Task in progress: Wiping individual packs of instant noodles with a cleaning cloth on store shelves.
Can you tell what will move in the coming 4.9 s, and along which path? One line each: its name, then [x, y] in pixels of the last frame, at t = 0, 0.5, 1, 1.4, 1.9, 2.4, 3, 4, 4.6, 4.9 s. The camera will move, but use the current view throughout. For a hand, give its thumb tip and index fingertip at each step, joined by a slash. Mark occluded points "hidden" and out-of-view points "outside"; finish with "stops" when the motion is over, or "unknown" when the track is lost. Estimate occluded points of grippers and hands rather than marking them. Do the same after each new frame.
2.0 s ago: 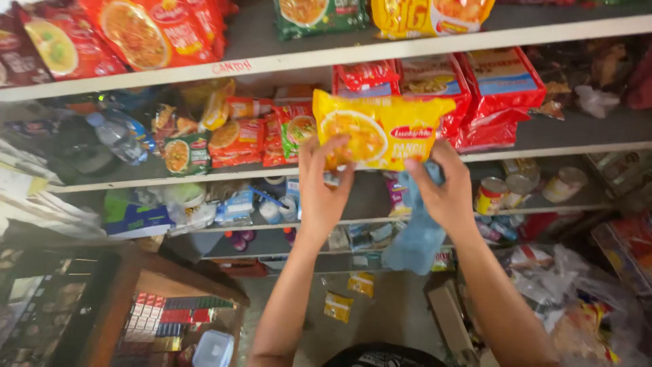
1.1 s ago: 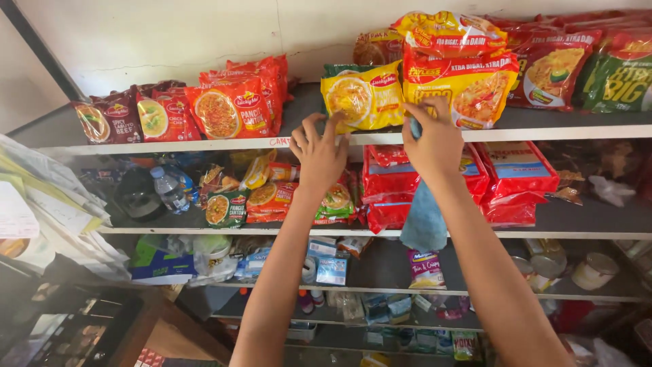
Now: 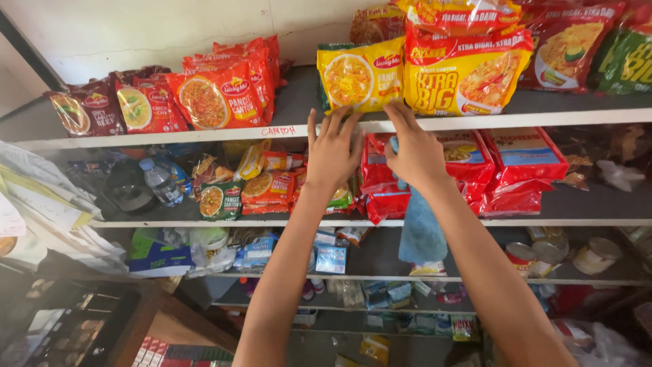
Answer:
yellow Lucky Me noodle pack: [361, 76] [352, 87] [352, 87] [352, 87] [352, 87] hidden hidden hidden hidden hidden
blue cleaning cloth: [421, 216] [386, 249] [362, 268] [353, 274] [380, 310] [421, 341] [452, 303] [396, 317] [402, 331] [399, 322]
bunch of red-green noodle packs: [341, 196] [341, 196] [323, 180] [321, 192] [346, 232] [394, 262] [399, 290] [394, 301] [398, 296] [405, 299]
left hand: [363, 133]/[359, 113] [330, 187]/[332, 174] [318, 200]/[310, 192] [312, 206]/[311, 199] [333, 263]/[329, 259] [361, 264]/[392, 262] [371, 275]/[408, 276] [373, 290]/[394, 291] [373, 282]/[401, 287] [380, 288]/[407, 290]
right hand: [388, 144]/[389, 106] [359, 183]/[350, 163] [341, 222]/[341, 191] [341, 220]/[348, 194] [375, 250]/[368, 244] [416, 292]/[415, 271] [441, 307]/[443, 275] [403, 333]/[387, 298] [412, 343]/[395, 315] [407, 345]/[394, 311]

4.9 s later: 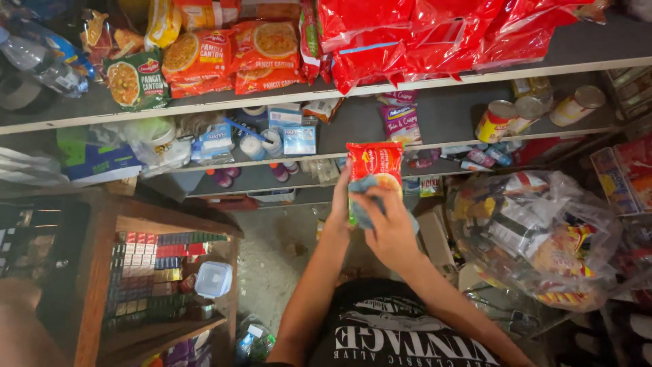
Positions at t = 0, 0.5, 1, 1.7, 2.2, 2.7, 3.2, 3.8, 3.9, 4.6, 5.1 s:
blue cleaning cloth: [367, 200] [359, 191] [363, 193] [393, 187] [364, 175] [362, 181] [360, 171] [380, 208] [377, 194] [403, 200] [388, 161]
bunch of red-green noodle packs: [374, 175] [380, 174] [376, 175] [358, 194] [353, 201] [356, 211] [391, 168] [367, 189] [368, 176] [364, 181] [357, 193]
left hand: [346, 163]/[376, 161] [348, 170]/[368, 160] [349, 175]/[370, 159] [343, 175]/[366, 166] [347, 185]/[366, 168] [348, 180]/[364, 164] [349, 202]/[350, 179] [359, 170]/[372, 164] [362, 166]/[368, 156] [352, 187]/[362, 168] [360, 182]/[363, 170]
right hand: [375, 220]/[362, 190] [369, 206]/[357, 168] [365, 196]/[363, 160] [421, 140]/[411, 131] [359, 191]/[362, 161] [373, 185]/[364, 163] [353, 213]/[341, 189] [388, 182]/[401, 155] [369, 198]/[393, 160] [394, 190]/[401, 173] [367, 197]/[370, 166]

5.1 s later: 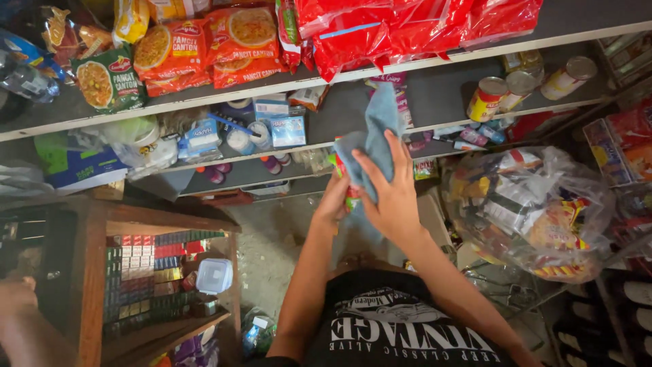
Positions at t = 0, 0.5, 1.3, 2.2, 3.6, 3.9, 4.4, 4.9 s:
blue cleaning cloth: [373, 148] [388, 202] [363, 154] [358, 181] [392, 179] [353, 166] [351, 164] [375, 187]
bunch of red-green noodle packs: [348, 181] [369, 174] hidden [351, 205] [353, 169] [341, 165] [325, 160] [345, 163]
left hand: [351, 170]/[353, 156] [335, 177]/[365, 156] [341, 161]/[363, 140] [348, 161]/[362, 148] [331, 161]/[345, 150] [334, 163]/[348, 151] [326, 161]/[341, 150] [343, 163]/[324, 143]
right hand: [354, 187]/[355, 154] [414, 141]/[402, 134] [339, 194]/[335, 161] [373, 163]/[368, 131] [394, 163]/[389, 155] [366, 211]/[361, 186] [357, 206]/[340, 169] [368, 171]/[378, 134]

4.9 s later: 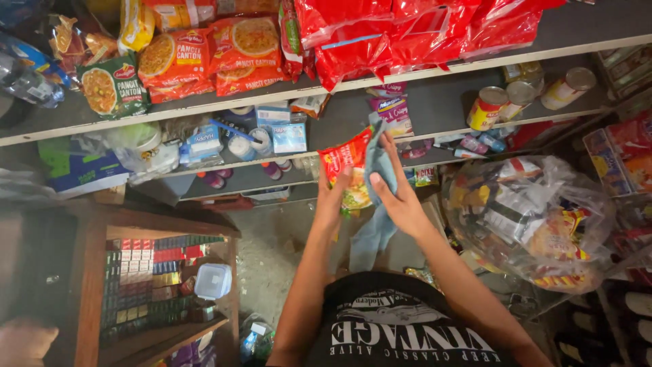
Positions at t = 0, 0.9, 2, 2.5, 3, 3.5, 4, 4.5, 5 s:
blue cleaning cloth: [378, 194] [414, 174] [338, 190] [349, 193] [354, 203] [387, 186] [394, 197] [407, 193] [390, 224]
bunch of red-green noodle packs: [347, 169] [350, 180] hidden hidden hidden [352, 183] [363, 180] [362, 179] [374, 183]
left hand: [346, 169]/[327, 150] [314, 164]/[339, 145] [342, 192]/[347, 162] [332, 182]/[341, 163] [335, 163]/[359, 149] [352, 181]/[357, 166] [367, 183]/[346, 165] [357, 198]/[352, 161] [374, 208]/[374, 189]
right hand: [371, 178]/[381, 141] [422, 166]/[429, 151] [346, 185]/[336, 160] [334, 216]/[322, 195] [348, 202]/[376, 151] [397, 169]/[395, 162] [384, 180]/[391, 155] [432, 158]/[398, 157] [400, 173]/[391, 158]

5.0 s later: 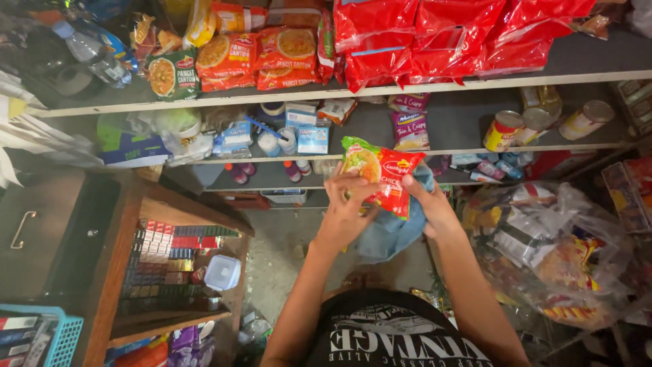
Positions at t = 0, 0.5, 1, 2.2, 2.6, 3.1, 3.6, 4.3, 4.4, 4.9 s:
blue cleaning cloth: [393, 226] [417, 181] [310, 56] [289, 55] [272, 49] [323, 164] [321, 153] [335, 146] stops
bunch of red-green noodle packs: [379, 175] [384, 140] outside outside outside stops
bunch of red-green noodle packs: [326, 45] [326, 45] [326, 45] [326, 45] [326, 45] [326, 45] [326, 45] [323, 35] [325, 35] [319, 95]
left hand: [379, 207]/[380, 186] [377, 200]/[364, 147] [231, 20]/outside outside outside [279, 117]/[289, 92] [309, 113]/[311, 69] [319, 61]/[316, 56] [319, 61]/[318, 55] [288, 89]/[289, 85]
right hand: [408, 178]/[402, 164] [395, 167]/[421, 136] outside outside outside [303, 122]/[293, 83] [312, 114]/[314, 64] [325, 107]/[330, 65] [326, 106]/[329, 65] [340, 118]/[349, 100]

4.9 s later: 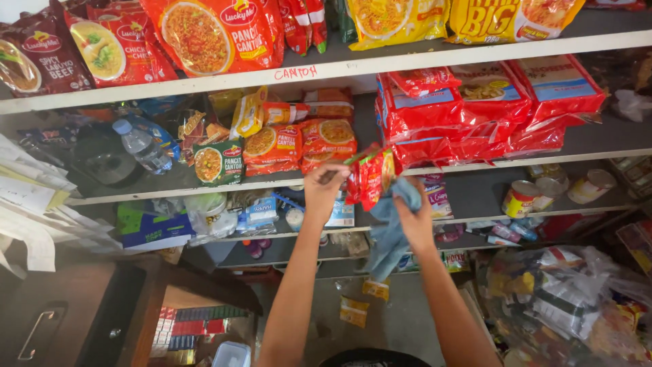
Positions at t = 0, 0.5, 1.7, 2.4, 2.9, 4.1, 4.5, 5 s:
blue cleaning cloth: [392, 224] [404, 261] [526, 253] [485, 261] [473, 254] [473, 240] [480, 247] [478, 268]
bunch of red-green noodle packs: [370, 176] [369, 219] [453, 245] [439, 249] [440, 247] [429, 236] [452, 253] [436, 252]
left hand: [347, 173]/[347, 170] [332, 206]/[332, 202] [418, 239]/[413, 226] [432, 253]/[429, 241] [416, 250]/[422, 243] [418, 244]/[420, 237] [433, 249]/[436, 240] [407, 249]/[410, 239]
right hand: [396, 198]/[402, 181] [399, 232]/[406, 221] [555, 244]/[545, 222] [467, 263]/[472, 230] [470, 264]/[465, 237] [457, 268]/[455, 239] [480, 247]/[480, 222] [489, 245]/[481, 228]

